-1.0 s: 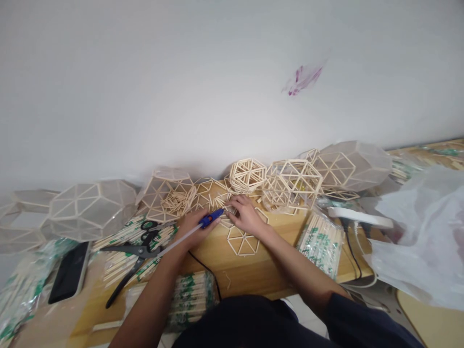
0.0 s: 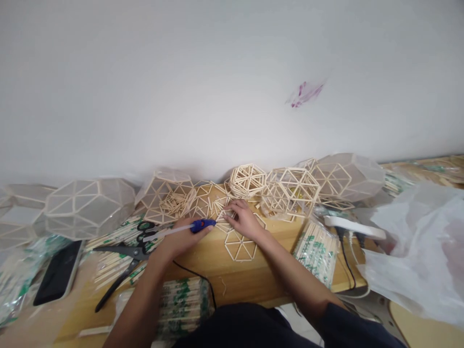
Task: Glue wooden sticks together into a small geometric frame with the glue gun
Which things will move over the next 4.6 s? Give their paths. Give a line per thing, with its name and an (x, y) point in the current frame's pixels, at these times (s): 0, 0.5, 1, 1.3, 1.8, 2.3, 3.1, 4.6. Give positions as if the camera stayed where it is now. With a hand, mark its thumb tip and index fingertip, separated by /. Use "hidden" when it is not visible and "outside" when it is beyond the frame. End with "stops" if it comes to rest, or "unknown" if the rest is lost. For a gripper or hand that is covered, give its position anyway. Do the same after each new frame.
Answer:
blue hot glue gun: (202, 225) (200, 225) (202, 227) (204, 227) (212, 227) (206, 228) (212, 231) (190, 204)
left hand: (212, 226)/(210, 225) (211, 226)/(209, 228) (213, 230)/(206, 233) (215, 230)/(209, 232) (222, 229)/(217, 229) (217, 231)/(213, 231) (221, 233)/(218, 230) (203, 207)/(196, 207)
right hand: (224, 216)/(223, 211) (228, 224)/(223, 211) stops

